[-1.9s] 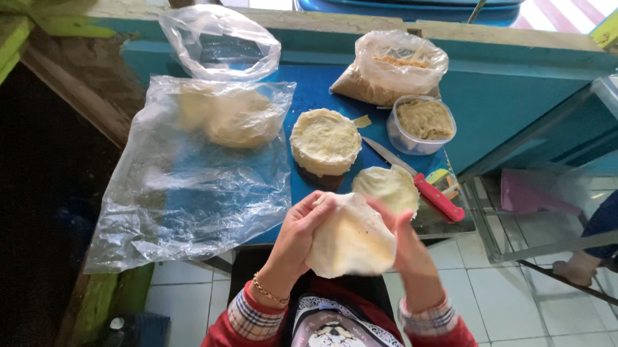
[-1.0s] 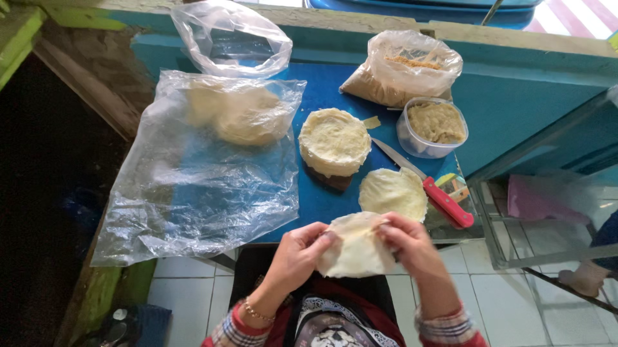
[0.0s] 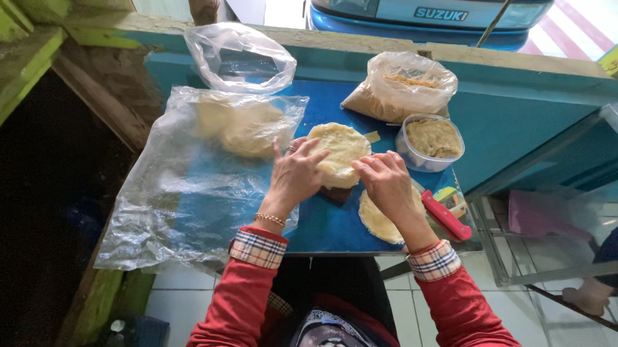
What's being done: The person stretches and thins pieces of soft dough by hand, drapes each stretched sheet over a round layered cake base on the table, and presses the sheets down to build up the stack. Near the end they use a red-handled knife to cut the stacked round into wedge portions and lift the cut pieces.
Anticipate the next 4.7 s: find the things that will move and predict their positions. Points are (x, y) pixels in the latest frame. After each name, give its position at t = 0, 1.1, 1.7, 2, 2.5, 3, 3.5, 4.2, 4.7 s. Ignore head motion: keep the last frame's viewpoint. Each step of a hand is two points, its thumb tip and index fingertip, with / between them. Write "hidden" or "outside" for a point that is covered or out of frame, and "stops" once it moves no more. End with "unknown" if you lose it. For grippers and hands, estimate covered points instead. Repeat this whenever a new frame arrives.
thin round dough sheet: (382, 218) (375, 220) (375, 221) (373, 225) (388, 233) (442, 192) (343, 239) (348, 251) (354, 149)
left hand: (320, 167)/(328, 155) (351, 234)/(358, 238) (355, 242)/(360, 245) (352, 240)/(354, 240) (346, 240)/(336, 220) (323, 225)/(325, 207) (328, 228)/(342, 217) (320, 247)/(329, 226) (323, 140)/(335, 112)
right hand: (360, 171)/(354, 163) (375, 256)/(373, 249) (368, 241)/(368, 237) (382, 232)/(379, 232) (415, 234)/(404, 222) (462, 192)/(457, 186) (389, 221)/(386, 198) (374, 237)/(368, 228) (373, 129)/(373, 120)

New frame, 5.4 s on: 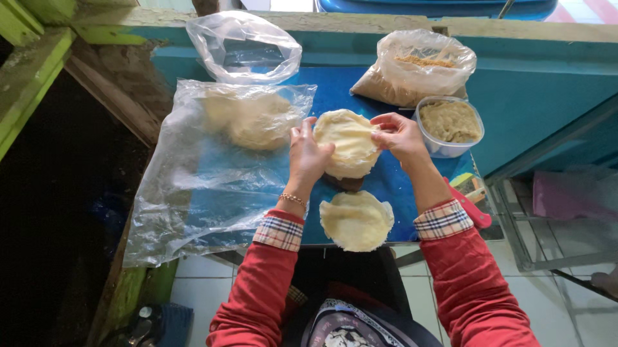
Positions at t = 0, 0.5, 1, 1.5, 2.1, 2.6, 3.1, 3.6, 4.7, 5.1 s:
thin round dough sheet: (356, 221) (356, 221) (356, 221) (356, 221) (375, 224) (371, 246) (385, 268) (365, 238) (364, 238) (359, 247)
left hand: (333, 144)/(315, 116) (338, 160)/(343, 147) (341, 178)/(348, 168) (339, 186)/(348, 168) (376, 239)/(372, 214) (373, 232)/(378, 226) (361, 253)/(367, 248) (362, 217)/(356, 202) (365, 239)/(363, 239) (362, 243)/(353, 235)
right hand: (362, 130)/(362, 116) (365, 155)/(363, 146) (370, 172)/(364, 162) (365, 123)/(363, 115) (398, 202)/(400, 202) (390, 239)/(404, 205) (412, 232)/(400, 235) (403, 235)/(394, 232) (387, 242)/(377, 235) (379, 246)/(378, 240)

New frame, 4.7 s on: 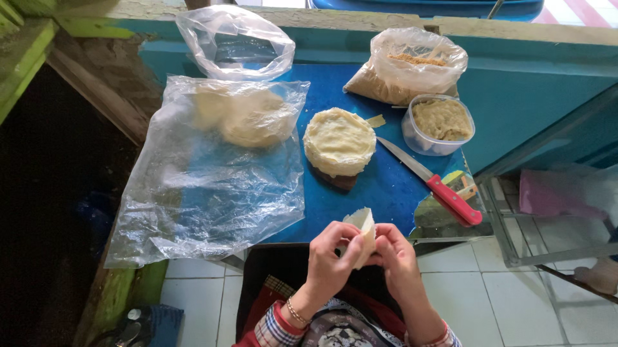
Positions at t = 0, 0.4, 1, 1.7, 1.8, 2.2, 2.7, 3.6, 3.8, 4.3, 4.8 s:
thin round dough sheet: (362, 235) (357, 245) (358, 232) (360, 250) (358, 249) (362, 254) (359, 260) (356, 264) (362, 274) (366, 257) (380, 247)
left hand: (359, 237)/(357, 237) (356, 240)/(347, 233) (360, 244)/(359, 240) (348, 231)/(350, 230) (351, 234)/(352, 235) (342, 235)/(344, 235) (356, 240)/(355, 238) (359, 257)/(357, 241) (365, 263)/(358, 245) (356, 246)/(347, 240) (364, 263)/(363, 244)
right hand: (380, 239)/(370, 233) (373, 244)/(371, 238) (373, 244)/(370, 239) (383, 245)/(378, 243) (379, 248)/(374, 243) (389, 239)/(386, 237) (379, 249)/(378, 245) (370, 256)/(367, 249) (372, 255)/(369, 249) (380, 243)/(381, 238) (409, 254)/(414, 245)

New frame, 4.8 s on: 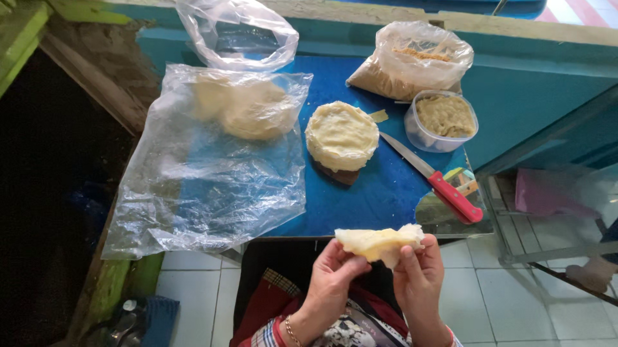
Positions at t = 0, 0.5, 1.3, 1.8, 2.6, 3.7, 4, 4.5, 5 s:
thin round dough sheet: (380, 243) (333, 231) (354, 248) (356, 256) (358, 254) (354, 263) (354, 269) (335, 243) (315, 223)
thin round dough sheet: hidden hidden hidden hidden hidden hidden (375, 268) (393, 233) (386, 199)
left hand: (363, 258)/(362, 239) (356, 260)/(349, 237) (355, 257)/(353, 255) (353, 261)/(349, 260) (356, 265)/(350, 255) (355, 247)/(354, 246) (347, 248)/(346, 249) (298, 225)/(301, 227) (288, 209)/(289, 209)
right hand: (407, 250)/(412, 242) (371, 270)/(383, 247) (365, 259)/(368, 252) (368, 257)/(369, 252) (366, 257)/(376, 255) (378, 252)/(379, 237) (380, 242)/(385, 240) (421, 210)/(424, 209) (405, 181)/(414, 184)

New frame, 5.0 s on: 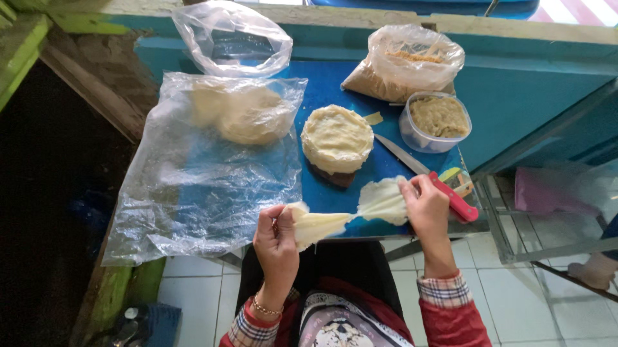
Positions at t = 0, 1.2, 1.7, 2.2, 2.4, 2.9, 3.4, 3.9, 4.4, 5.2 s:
thin round dough sheet: (314, 226) (363, 257) (344, 266) (334, 270) (338, 270) (353, 224) (344, 137) (339, 134) stops
thin round dough sheet: (383, 200) (391, 206) (391, 206) (391, 206) (391, 206) (391, 206) (391, 206) (391, 206) (391, 206) (389, 234)
left hand: (287, 213)/(287, 213) (337, 246)/(342, 239) (348, 231)/(350, 228) (319, 219)/(352, 216) (319, 219)/(355, 214) (341, 223)/(347, 208) (323, 107)/(322, 108) (316, 109)/(308, 101) (340, 145)/(326, 120) (383, 230)/(379, 219)
right hand: (402, 183)/(412, 185) (385, 232)/(378, 231) (328, 298)/(322, 284) (356, 273)/(358, 278) (382, 266)/(396, 259) (384, 215)/(381, 215) (342, 103)/(347, 106) (334, 100)/(343, 100) (337, 135)/(350, 102) (407, 211)/(402, 207)

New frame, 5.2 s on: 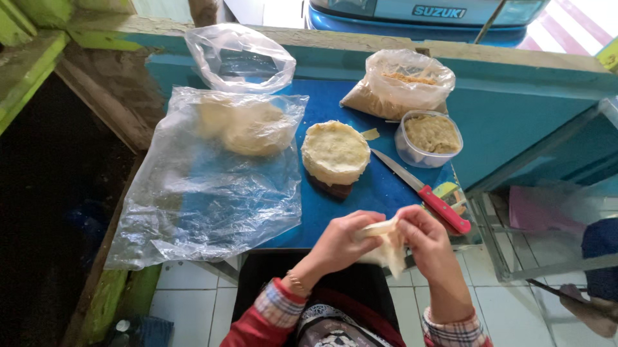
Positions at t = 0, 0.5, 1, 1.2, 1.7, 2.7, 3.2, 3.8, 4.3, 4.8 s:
thin round dough sheet: (384, 242) (355, 254) (356, 159) (346, 112) (337, 150) (353, 176) (357, 195) stops
round stack of dough sheets: (335, 153) (335, 153) (335, 153) (335, 153) (335, 153) (353, 181) (368, 201) (355, 188) stops
small dark wooden board: (334, 190) (334, 190) (334, 190) (334, 190) (334, 190) (360, 218) (369, 231) stops
red-handled knife: (424, 191) (424, 191) (424, 191) (424, 191) (424, 191) (424, 191) (425, 183) (402, 196) (372, 220) (372, 195)
left hand: (379, 242)/(376, 231) (337, 234)/(343, 242) (330, 134)/(340, 138) (324, 113)/(328, 111) (321, 165)/(325, 159) (339, 179)/(320, 180) (377, 251)/(385, 220) (360, 246)/(357, 212) (349, 256)/(344, 229) (339, 268)/(349, 254)
right hand: (402, 224)/(398, 220) (380, 240)/(373, 229) (385, 141)/(380, 135) (364, 117)/(364, 111) (358, 163)/(355, 157) (369, 164)/(363, 164) (430, 227)/(442, 203) (417, 263)/(422, 243) (373, 276)/(372, 250) (389, 271)/(371, 239)

